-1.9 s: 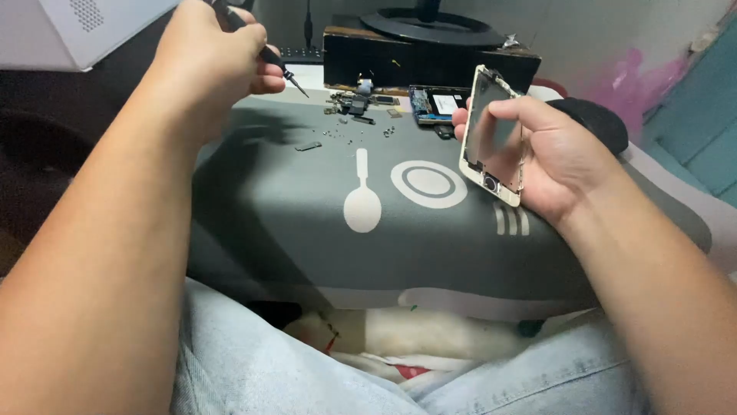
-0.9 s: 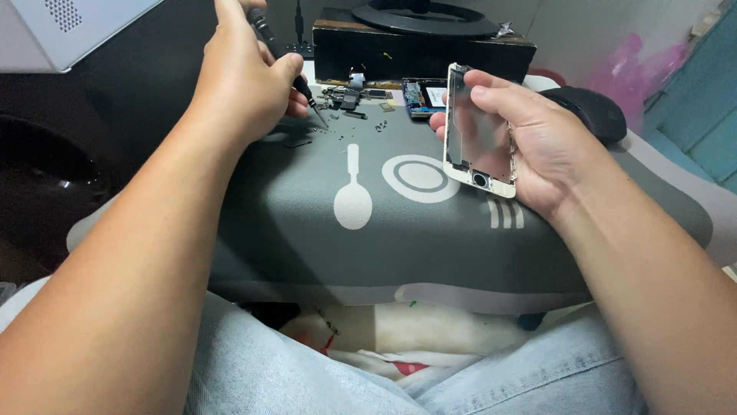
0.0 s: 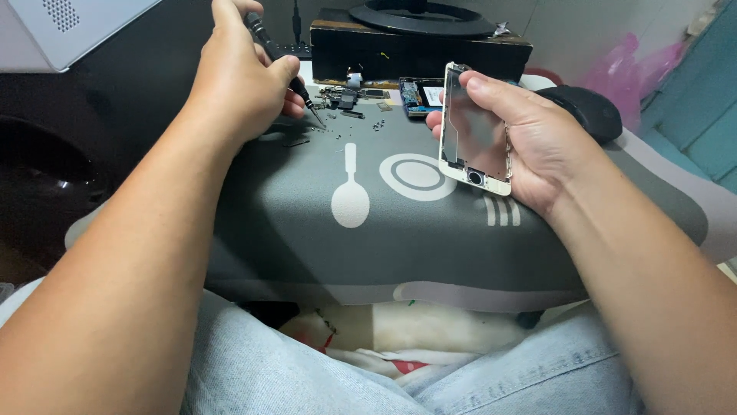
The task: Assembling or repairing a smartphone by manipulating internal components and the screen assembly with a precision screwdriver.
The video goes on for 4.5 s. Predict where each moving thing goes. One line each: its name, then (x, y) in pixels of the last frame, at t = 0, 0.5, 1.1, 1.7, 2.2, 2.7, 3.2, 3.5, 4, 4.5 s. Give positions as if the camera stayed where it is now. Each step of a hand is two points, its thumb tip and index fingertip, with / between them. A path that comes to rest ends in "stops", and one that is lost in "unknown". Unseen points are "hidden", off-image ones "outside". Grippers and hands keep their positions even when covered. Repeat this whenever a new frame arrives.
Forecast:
black precision screwdriver: (288, 73) (296, 29) (381, 65) (381, 68) (380, 65) (380, 66) (373, 56) (376, 38) (377, 31) (387, 40)
white phone screen assembly: (476, 129) (466, 135) (464, 137) (465, 138) (465, 138) (465, 139) (470, 135) (499, 100) (500, 83) (495, 78)
left hand: (288, 60)/(261, 11) (310, 22)/outside (374, 54)/(347, 20) (379, 56)/(351, 24) (376, 53)/(347, 21) (375, 56)/(348, 20) (367, 44)/(337, 11) (366, 24)/outside (366, 16)/outside (383, 27)/outside
right hand: (467, 82)/(458, 81) (449, 90)/(444, 90) (434, 101)/(444, 98) (436, 102)/(447, 98) (439, 100)/(445, 94) (438, 97)/(446, 97) (455, 112)/(485, 81) (505, 66)/(489, 63) (492, 75)/(474, 67) (469, 98)/(487, 92)

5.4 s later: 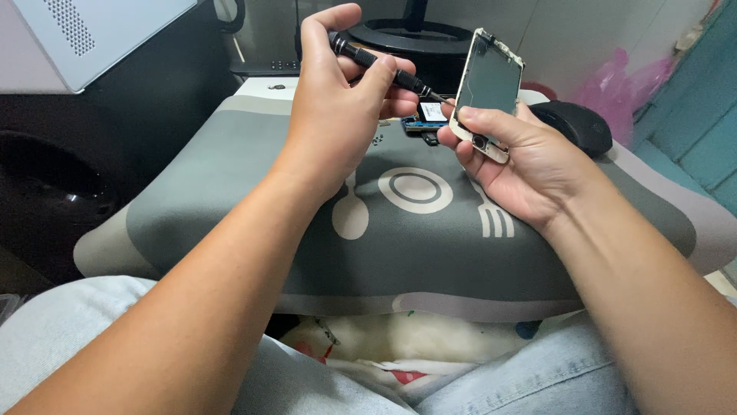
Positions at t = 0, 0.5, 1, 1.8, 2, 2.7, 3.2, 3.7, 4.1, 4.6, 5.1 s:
black precision screwdriver: (389, 70) (392, 71) (393, 73) (376, 77) (377, 79) (380, 77) (385, 81) (387, 78) (381, 89) stops
left hand: (387, 58)/(359, 24) (394, 62)/(363, 29) (395, 62)/(364, 29) (368, 58)/(341, 40) (369, 60)/(342, 42) (373, 60)/(346, 39) (382, 63)/(356, 40) (385, 48)/(367, 43) (383, 73)/(376, 59) (375, 38)/(366, 73) (360, 66)/(379, 51)
right hand: (463, 118)/(469, 99) (464, 114)/(479, 106) (465, 112)/(472, 107) (458, 118)/(481, 106) (457, 120)/(494, 109) (459, 119)/(473, 103) (458, 120)/(479, 107) (459, 119)/(475, 107) (455, 124)/(487, 109) (452, 127)/(485, 110) (454, 127)/(484, 103)

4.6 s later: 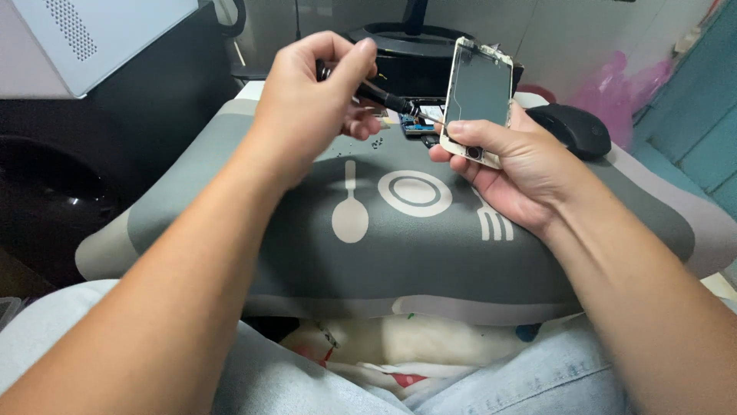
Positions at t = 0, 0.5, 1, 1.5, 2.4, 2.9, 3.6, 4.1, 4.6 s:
black precision screwdriver: (378, 95) (380, 94) (378, 94) (281, 65) (296, 106) (303, 92) (365, 92) stops
white phone screen assembly: (477, 101) (478, 101) (478, 101) (466, 74) (486, 153) (464, 172) (453, 179) stops
left hand: (374, 43)/(365, 78) (359, 71)/(377, 56) (369, 60)/(377, 46) (248, 38)/(247, 12) (276, 71)/(274, 46) (289, 62)/(288, 38) (340, 64)/(344, 33) stops
right hand: (451, 130)/(483, 114) (453, 130)/(483, 106) (451, 131)/(479, 113) (449, 124)/(459, 105) (478, 106)/(489, 74) (440, 119)/(434, 113) (420, 137)/(428, 134) stops

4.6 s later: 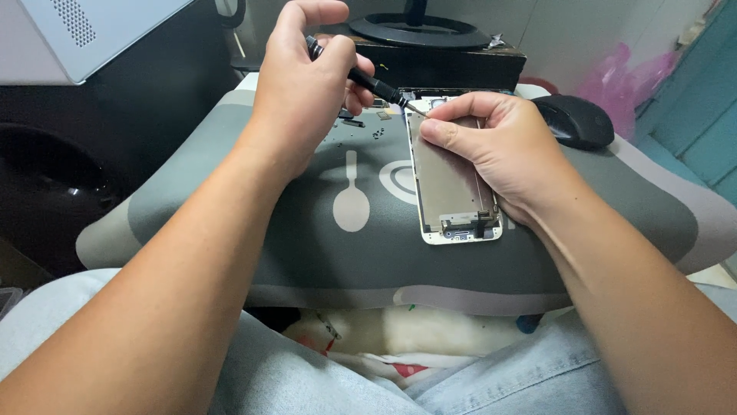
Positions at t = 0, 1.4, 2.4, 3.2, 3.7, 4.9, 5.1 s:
black precision screwdriver: (366, 81) (358, 71) (369, 74) (369, 72) (275, 74) (364, 86) (365, 88)
white phone screen assembly: (453, 171) (468, 162) (473, 160) (472, 160) (470, 154) (455, 168) (456, 169)
left hand: (341, 48)/(344, 17) (333, 44)/(332, 15) (358, 26)/(363, 37) (347, 52)/(363, 23) (238, 35)/(258, 17) (324, 60)/(346, 41) (328, 62)/(349, 44)
right hand: (423, 127)/(431, 121) (441, 116)/(444, 86) (452, 112)/(457, 87) (451, 113)/(456, 86) (455, 113)/(452, 100) (426, 123)/(428, 112) (427, 122)/(429, 114)

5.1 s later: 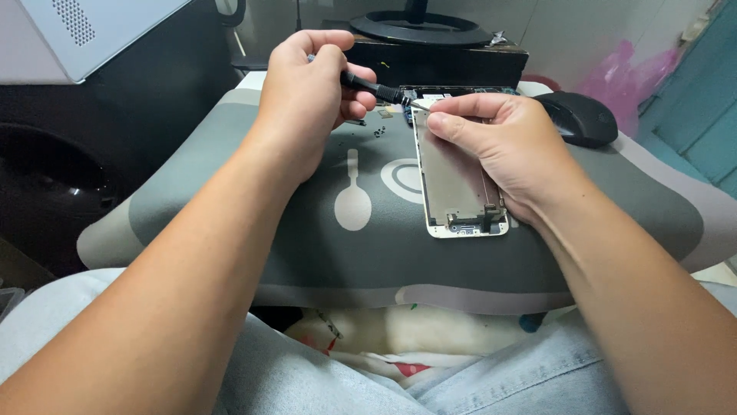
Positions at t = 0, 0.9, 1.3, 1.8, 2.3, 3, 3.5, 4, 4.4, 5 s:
black precision screwdriver: (367, 85) (368, 84) (369, 84) (370, 86) (369, 84) (366, 65) (367, 60) (381, 73) (384, 77) (388, 74)
white phone screen assembly: (459, 167) (459, 166) (459, 166) (460, 166) (457, 163) (486, 127) (487, 122) (482, 125) stops
left hand: (330, 60)/(351, 41) (332, 59)/(354, 41) (332, 58)/(354, 39) (331, 60)/(352, 41) (330, 57)/(352, 41) (322, 42)/(341, 16) (323, 35)/(338, 8) (345, 43)/(361, 21) (347, 47)/(365, 24) (356, 44)/(378, 17)
right hand: (429, 120)/(432, 111) (432, 119)/(439, 110) (432, 120)/(440, 110) (433, 119)/(440, 112) (432, 128)/(432, 102) (482, 92)/(465, 98) (478, 91)/(471, 91) (467, 101)/(459, 101) stops

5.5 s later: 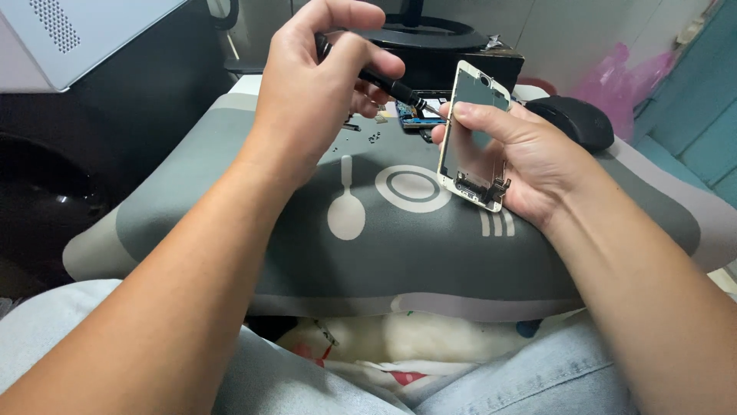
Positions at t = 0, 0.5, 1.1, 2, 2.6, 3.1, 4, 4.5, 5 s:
black precision screwdriver: (381, 81) (380, 84) (380, 82) (282, 44) (223, 149) (237, 164) (291, 145) (346, 172) (353, 176)
white phone screen assembly: (474, 136) (474, 136) (474, 137) (489, 127) (464, 99) (459, 84) (492, 90) (485, 85) (488, 83)
small metal bracket: hidden hidden hidden (293, 156) (293, 156) hidden hidden (422, 113) (428, 122)
left hand: (357, 51)/(378, 26) (358, 37)/(376, 33) (348, 52)/(377, 27) (224, 17)/(236, 7) (293, 122)/(265, 131) (306, 159)/(252, 176) (379, 82)/(381, 86) (411, 114)/(411, 116) (418, 112)/(423, 115)
right hand: (456, 112)/(449, 108) (457, 113)/(450, 110) (456, 113)/(450, 110) (501, 79)/(505, 86) (495, 91)/(505, 92) (482, 100)/(494, 86) (474, 93)/(472, 116) (443, 124)/(427, 116) (439, 133)/(421, 113)

